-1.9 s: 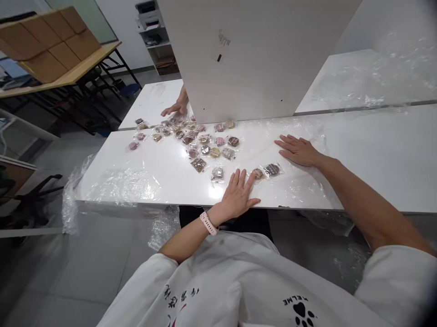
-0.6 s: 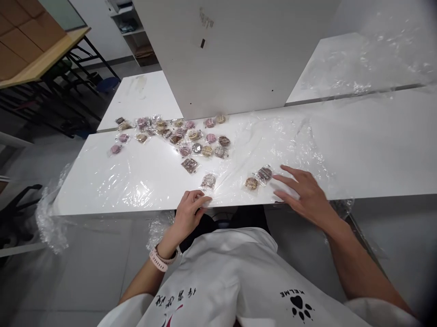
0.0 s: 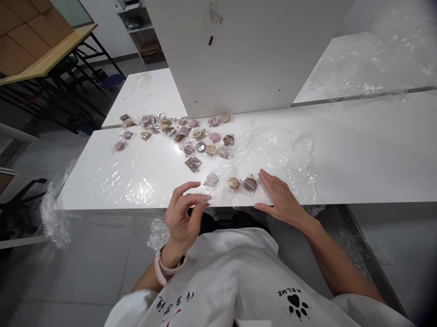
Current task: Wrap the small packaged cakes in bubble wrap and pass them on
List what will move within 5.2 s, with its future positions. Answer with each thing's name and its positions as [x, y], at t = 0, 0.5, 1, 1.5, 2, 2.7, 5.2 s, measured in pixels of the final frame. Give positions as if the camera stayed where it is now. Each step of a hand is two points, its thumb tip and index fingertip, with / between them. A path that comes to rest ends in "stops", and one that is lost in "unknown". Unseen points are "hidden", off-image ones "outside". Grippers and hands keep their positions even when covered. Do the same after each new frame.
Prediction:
tan packaged cake: [234, 183] [243, 181] [252, 179] [269, 181] hidden hidden hidden
dark striped packaged cake: [250, 184] [250, 184] [258, 185] [257, 179] hidden hidden hidden
bubble wrap sheet: [270, 165] [275, 164] [276, 169] [271, 168] [270, 169] [274, 173] [341, 112]
left hand: [206, 200]/[208, 199] [288, 174]/[284, 175] [254, 184]/[271, 173] [263, 173]/[255, 171] [261, 174]/[253, 171] [272, 184]/[278, 165] [225, 187]/[218, 166]
right hand: [254, 203]/[258, 174] [279, 210]/[281, 196] [268, 200]/[258, 190] [288, 176]/[286, 175] [274, 178]/[269, 175] [291, 183]/[292, 172] [330, 106]/[348, 85]

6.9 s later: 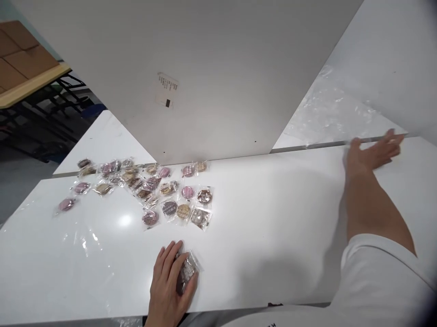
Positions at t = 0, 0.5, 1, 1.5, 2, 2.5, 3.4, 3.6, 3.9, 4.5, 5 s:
greyish packaged cake: [189, 266] [184, 272] outside [197, 275] [171, 326] [203, 287] [205, 283] [197, 285] [205, 293] [201, 306] [191, 285]
dark brown packaged cake: [183, 276] [176, 285] hidden hidden hidden hidden hidden hidden hidden hidden hidden
bubble wrap sheet: [328, 114] [349, 213] [247, 280] [230, 257] [229, 254] [230, 252] [228, 255] [224, 261] [224, 265] [226, 274] [219, 275]
left hand: [189, 269]/[189, 255] [189, 270]/[185, 258] outside [202, 283]/[202, 269] outside/[180, 324] [207, 321]/[204, 271] [175, 290]/[189, 279] [186, 297]/[195, 279] [189, 294]/[189, 284] [195, 325]/[193, 296] [151, 310]/[153, 303]
right hand: [348, 137]/[363, 137] [300, 245]/[307, 249] outside [254, 253]/[256, 221] [254, 169]/[257, 143] [239, 290]/[232, 263] [221, 259]/[223, 253] [217, 279]/[211, 268] [216, 305]/[217, 292] [217, 308]/[208, 294] [207, 306]/[192, 291]

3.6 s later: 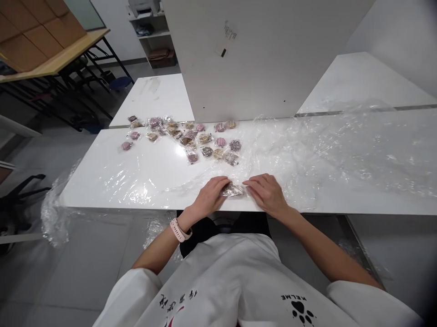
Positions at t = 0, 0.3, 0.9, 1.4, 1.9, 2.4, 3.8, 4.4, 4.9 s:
greyish packaged cake: [234, 190] [239, 195] [237, 199] [230, 189] [232, 192] hidden hidden hidden hidden
bubble wrap sheet: [254, 177] [254, 180] [256, 183] [252, 181] [254, 182] [263, 190] [249, 181] [249, 187] [239, 186]
left hand: [226, 195]/[234, 183] [228, 193]/[227, 191] [234, 207]/[231, 195] [207, 193]/[207, 192] [232, 195]/[225, 176] [241, 208]/[245, 195] [248, 181]/[247, 175] [246, 189]/[245, 185] [251, 188]/[252, 178]
right hand: [248, 187]/[243, 182] [248, 198]/[247, 197] [249, 199]/[242, 193] [240, 201]/[231, 191] [241, 202]/[234, 193] [286, 215]/[293, 204] [252, 187]/[253, 179] [248, 196]/[250, 189] [246, 193]/[243, 197]

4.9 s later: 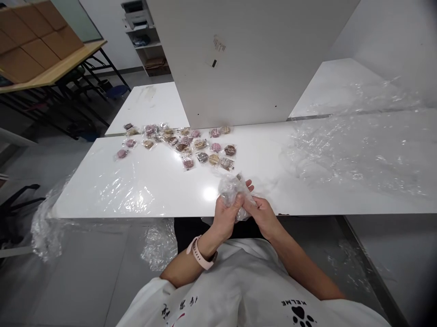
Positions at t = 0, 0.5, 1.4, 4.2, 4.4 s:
bubble wrap sheet: [234, 193] [274, 152] hidden hidden hidden
left hand: [245, 195]/[247, 183] [230, 200]/[216, 177] [219, 203]/[222, 187] [200, 213]/[202, 205] [224, 207]/[224, 208]
right hand: [240, 199]/[239, 203] [276, 155]/[274, 158] [295, 86]/[293, 94] unknown

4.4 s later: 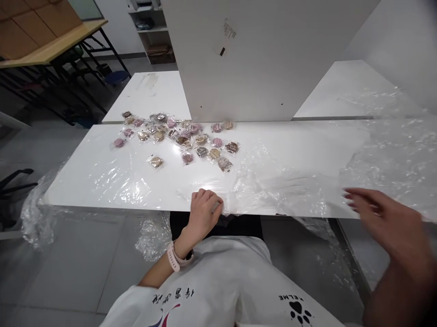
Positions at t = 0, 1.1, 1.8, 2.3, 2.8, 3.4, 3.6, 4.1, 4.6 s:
bubble wrap sheet: [263, 188] [253, 195] [243, 189] [241, 184] [245, 175] [239, 182] [236, 182] [237, 178] [235, 178]
golden packaged cake: [214, 153] [214, 153] [213, 148] [217, 143] [230, 194] [230, 194] [230, 194] [230, 194] [230, 188]
light brown packaged cake: [224, 163] [224, 163] [217, 158] [221, 141] [246, 191] [246, 191] [246, 191] [246, 191] [238, 188]
left hand: [221, 204]/[221, 205] [208, 183]/[211, 180] [211, 160]/[218, 160] [223, 147]/[230, 145] [230, 214]/[236, 182] [206, 210]/[207, 210] [205, 211]/[206, 213] [209, 180]/[210, 182] [225, 192]/[231, 181]
right hand: [360, 201]/[348, 194] [261, 241]/[249, 236] [245, 188]/[238, 172] [230, 144]/[228, 135] [248, 169]/[240, 152] [251, 221]/[241, 217] [254, 221]/[247, 219] [265, 182]/[266, 178] [239, 194]/[232, 177]

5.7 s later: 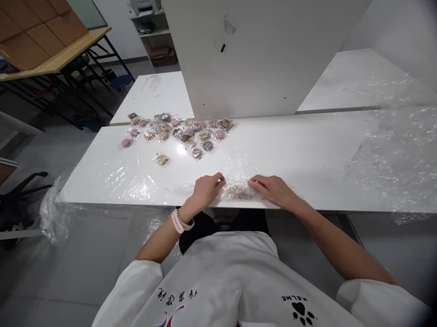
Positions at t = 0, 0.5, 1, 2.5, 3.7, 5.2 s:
bubble wrap sheet: [239, 184] [247, 180] [249, 183] [231, 183] [250, 176] hidden
left hand: [223, 180]/[223, 182] [249, 209]/[251, 186] [249, 208]/[252, 186] [212, 200]/[210, 197] [239, 187]/[244, 175] [228, 160]/[233, 161]
right hand: [250, 181]/[249, 185] [271, 186]/[275, 174] [338, 184]/[336, 194] [246, 203]/[235, 201] [244, 171]/[244, 170] [301, 102]/[314, 93]

